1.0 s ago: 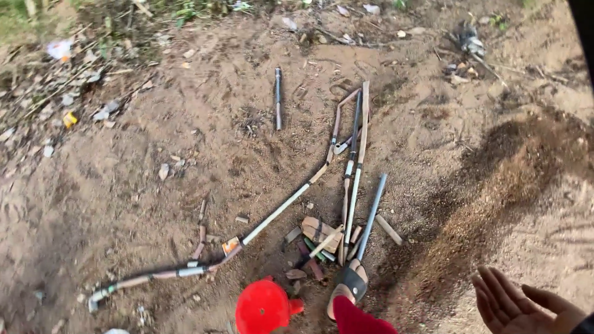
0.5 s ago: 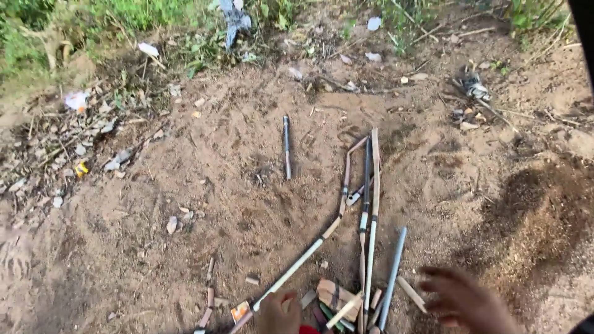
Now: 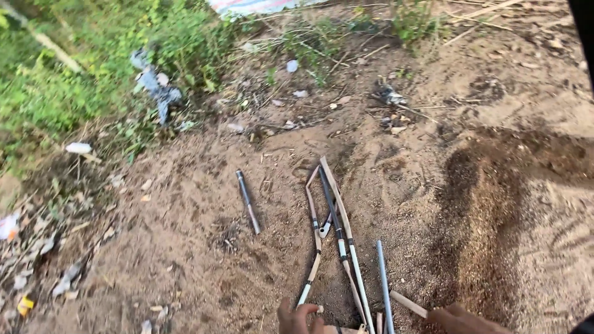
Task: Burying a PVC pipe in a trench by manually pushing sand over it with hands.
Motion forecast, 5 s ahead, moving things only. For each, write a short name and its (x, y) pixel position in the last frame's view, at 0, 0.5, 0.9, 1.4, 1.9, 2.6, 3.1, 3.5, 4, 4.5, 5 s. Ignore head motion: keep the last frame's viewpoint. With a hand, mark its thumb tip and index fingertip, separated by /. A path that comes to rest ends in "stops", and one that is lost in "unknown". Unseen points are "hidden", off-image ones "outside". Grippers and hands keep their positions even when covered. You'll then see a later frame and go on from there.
small saw blade with black taped handle: outside outside outside outside outside outside outside outside outside (354, 333) outside
left hand: (320, 319)/(318, 309) (320, 318)/(316, 308) (251, 329)/(255, 323) (284, 310)/(287, 307) (314, 299)/(314, 290) (296, 306)/(291, 293) (299, 312)/(297, 295) (289, 324)/(283, 306) outside/(296, 320) (296, 321)/(289, 309) (291, 317)/(285, 312)
right hand: outside/(422, 326) outside outside/(332, 324) outside/(297, 322) (341, 308)/(349, 303) (331, 318)/(334, 315) outside unknown

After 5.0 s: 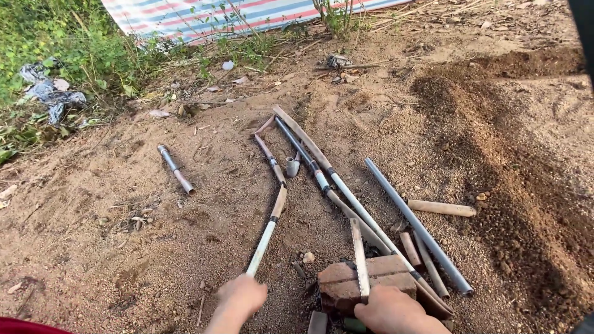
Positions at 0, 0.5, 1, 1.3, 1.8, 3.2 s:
small saw blade with black taped handle: (364, 283) (361, 273) (342, 260) (333, 259) (333, 257) (337, 288)
left hand: (262, 288)/(248, 287) (355, 259)/(352, 253) (328, 233)/(328, 225) (314, 225)/(310, 219) (314, 208)/(308, 202) (241, 326)/outside
right hand: (361, 307)/(373, 315) (364, 307)/(379, 314) (339, 263)/(359, 212) (327, 272)/(349, 209) (375, 190)/(338, 155) (354, 308)/(355, 297)

